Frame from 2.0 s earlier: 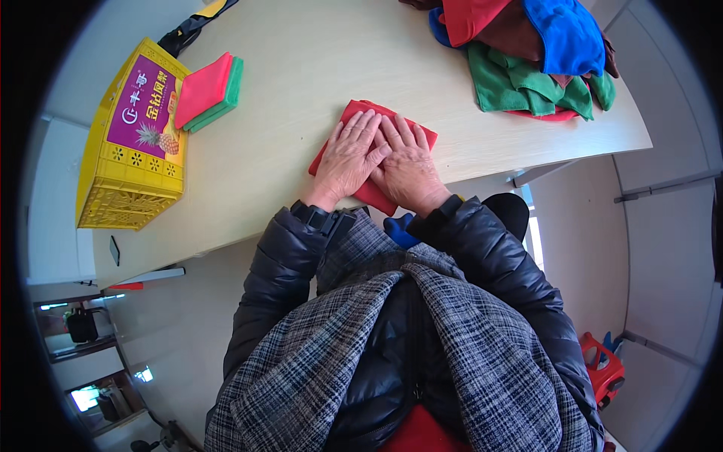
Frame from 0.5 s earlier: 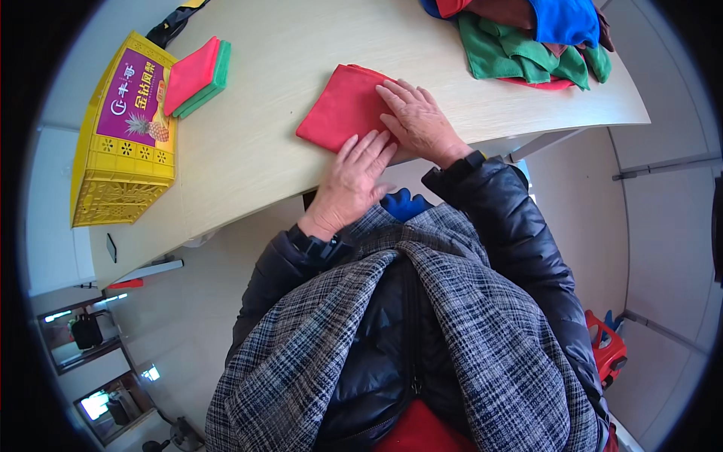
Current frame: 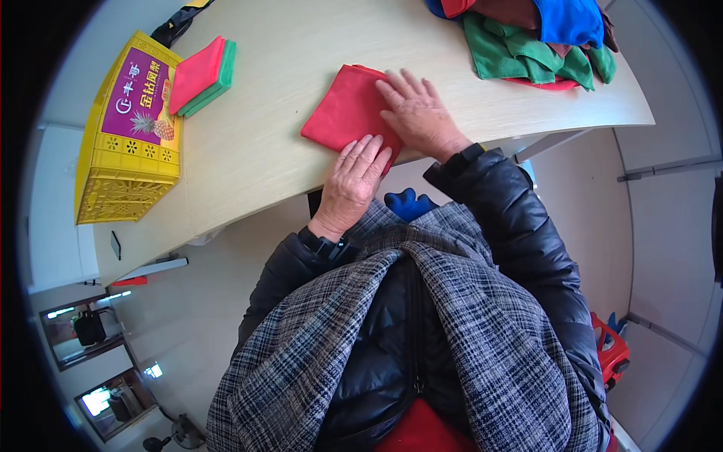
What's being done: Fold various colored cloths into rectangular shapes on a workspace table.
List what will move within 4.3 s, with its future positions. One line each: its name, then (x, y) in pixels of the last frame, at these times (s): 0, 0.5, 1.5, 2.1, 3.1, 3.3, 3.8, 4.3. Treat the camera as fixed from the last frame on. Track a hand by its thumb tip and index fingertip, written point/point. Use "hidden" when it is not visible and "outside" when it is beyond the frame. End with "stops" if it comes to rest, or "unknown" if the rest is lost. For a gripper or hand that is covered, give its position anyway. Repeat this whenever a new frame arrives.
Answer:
red cloth: (357, 116) (357, 116) (357, 116) (342, 128) (177, 77) (168, 53) (200, 67) (197, 73)
left hand: (374, 173)/(386, 149) (367, 153)/(354, 121) (374, 177)/(370, 136) (344, 201)/(334, 177) (153, 80)/(158, 73) (158, 60)/(163, 55) (185, 79)/(192, 77) (244, 102)/(252, 106)

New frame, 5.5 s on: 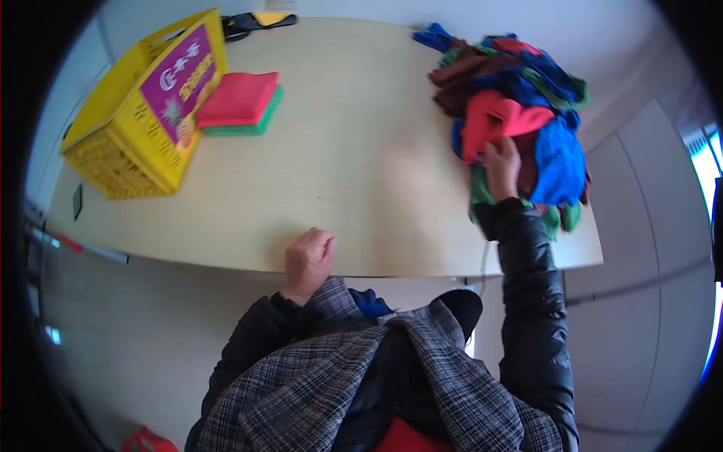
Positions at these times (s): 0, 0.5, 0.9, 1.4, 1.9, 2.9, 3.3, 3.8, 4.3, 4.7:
red cloth: (497, 121) (400, 211) (391, 217) (392, 219) (395, 218) (387, 207) (390, 212) (387, 216) (382, 226) (406, 217)
left hand: (333, 239)/(331, 241) (345, 253)/(339, 236) (346, 273)/(351, 253) (338, 269)/(350, 255) (327, 251)/(343, 236) (378, 238)/(375, 230) (380, 232)/(374, 228) (376, 229)/(368, 227) (334, 237)/(327, 230) (299, 217)/(294, 210)
right hand: (489, 147)/(492, 144) (347, 273)/(342, 274) (391, 204)/(381, 185) (387, 219)/(380, 203) (393, 237)/(387, 228) (387, 224)/(382, 224) (394, 221)/(394, 215) (387, 234)/(387, 226) (415, 217)/(414, 212) (476, 194)/(473, 189)

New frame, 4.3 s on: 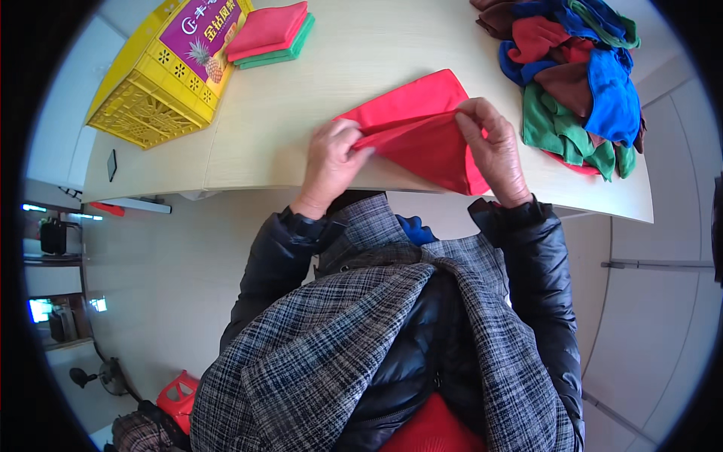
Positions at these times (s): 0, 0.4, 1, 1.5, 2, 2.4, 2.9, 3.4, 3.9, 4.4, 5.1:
red cloth: (420, 130) (447, 119) (447, 56) (442, 61) (449, 60) (426, 125) (405, 140) (401, 124) (407, 114) stops
left hand: (369, 147)/(361, 138) (332, 129)/(325, 122) outside (251, 5)/outside (230, 7)/outside (246, 54)/(252, 49) (337, 58)/(334, 62) (331, 46)/(328, 46) (372, 153)/(370, 122) (366, 154)/(359, 121) (462, 102)/(462, 78)
right hand: (456, 120)/(455, 114) (522, 94)/(519, 89) (647, 63)/(639, 44) (617, 54)/(605, 40) (638, 56)/(628, 58) (614, 94)/(602, 77) (488, 66)/(487, 70) (463, 58)/(464, 56) (405, 143)/(427, 115) (462, 138)/(485, 118) (446, 159)/(464, 131)

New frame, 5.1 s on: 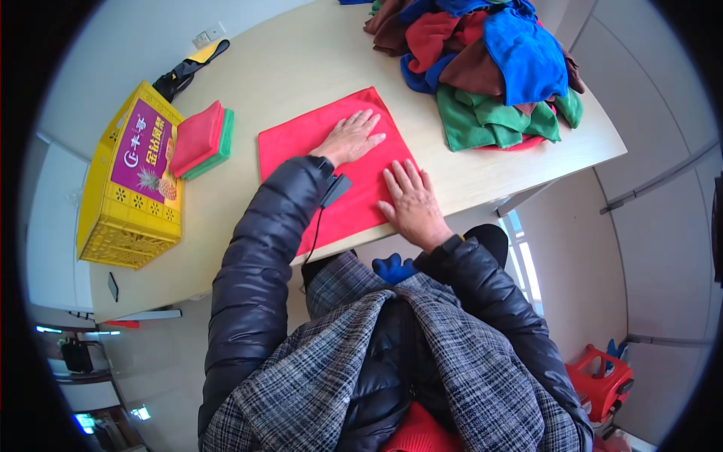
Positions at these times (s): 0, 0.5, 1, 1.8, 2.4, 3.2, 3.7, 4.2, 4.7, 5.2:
red cloth: (342, 169) (342, 169) (342, 169) (342, 169) (342, 169) (342, 169) (342, 169) (342, 169) (337, 176) (312, 181)
left hand: (382, 138)/(375, 114) (385, 113)/(377, 91) (300, 153)/(292, 131) (318, 234)/(303, 203) (298, 171)/(289, 150) (305, 172)/(293, 148) (311, 251)/(297, 218) (289, 267)/(290, 243) (267, 255)/(270, 239) (299, 272)/(296, 233)
right hand: (381, 202)/(389, 168) (382, 205)/(390, 170) (385, 201)/(391, 168) (366, 225)/(363, 189) (335, 160)/(333, 129) (376, 146)/(379, 115) (401, 203)/(405, 170) (418, 225)/(412, 189) (420, 223)/(410, 208) (314, 248)/(307, 240)

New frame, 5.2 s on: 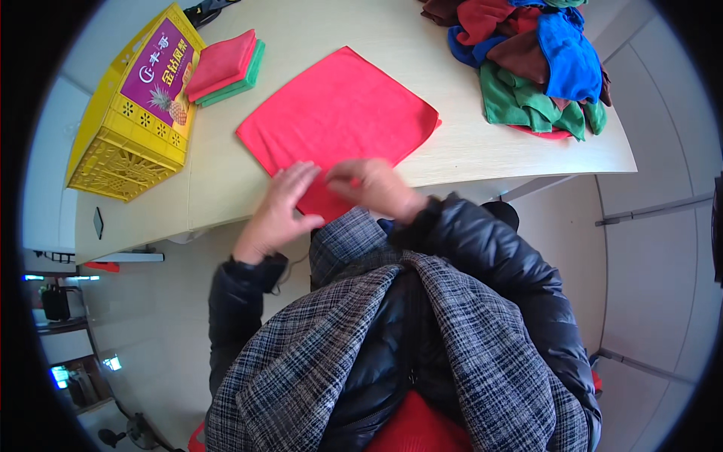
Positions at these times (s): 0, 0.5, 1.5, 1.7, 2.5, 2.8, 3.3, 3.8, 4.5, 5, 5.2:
red cloth: (337, 124) (333, 129) (334, 152) (333, 140) (339, 139) (357, 136) stops
left hand: (314, 213)/(319, 170) (311, 209)/(322, 187) (279, 224)/(277, 214) (257, 162)/(261, 161) (259, 149)/(254, 159) (277, 138)/(270, 148) (279, 149)/(264, 142) (277, 163)/(263, 146) (341, 148)/(331, 124) (312, 147)/(289, 125) (301, 149)/(277, 131)
right hand: (336, 189)/(330, 180) (412, 154)/(395, 123) (444, 140)/(440, 139) (406, 86)/(406, 89) (411, 113)/(419, 118) (434, 120)/(442, 127) (436, 129)/(444, 122) (437, 130)/(444, 113) (372, 142)/(377, 112) (407, 127)/(419, 102) (415, 128)/(425, 103)

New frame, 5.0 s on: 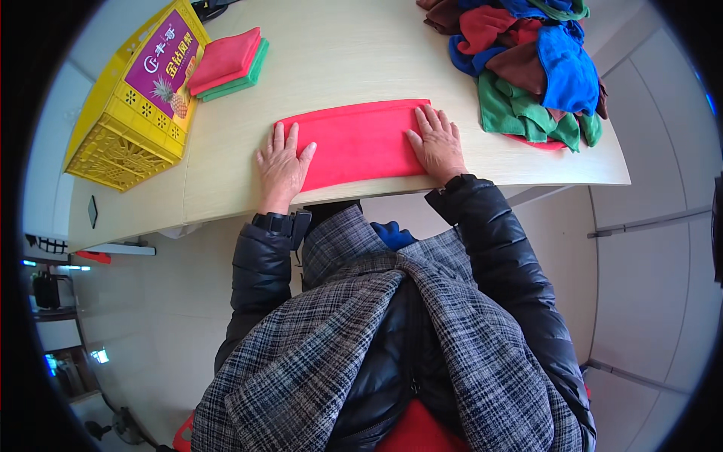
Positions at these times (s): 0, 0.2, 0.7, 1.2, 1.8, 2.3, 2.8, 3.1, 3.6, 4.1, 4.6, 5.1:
red cloth: (357, 142) (357, 142) (357, 142) (357, 142) (357, 142) (355, 141) (351, 144) (353, 146) (352, 146) (365, 132) (388, 135) (392, 136)
left hand: (313, 146)/(292, 123) (302, 147)/(279, 129) (353, 160)/(342, 132) (302, 158)/(287, 136) (289, 146)/(276, 123) (292, 135)/(281, 135) (283, 137)/(287, 133) (285, 142)/(289, 137) (277, 133)/(261, 113) (337, 81)/(321, 55) (417, 111)/(404, 82) (368, 127)/(369, 108)
right hand: (408, 132)/(420, 108) (415, 133)/(427, 110) (365, 158)/(370, 129) (426, 145)/(433, 122) (400, 136)/(412, 108) unknown

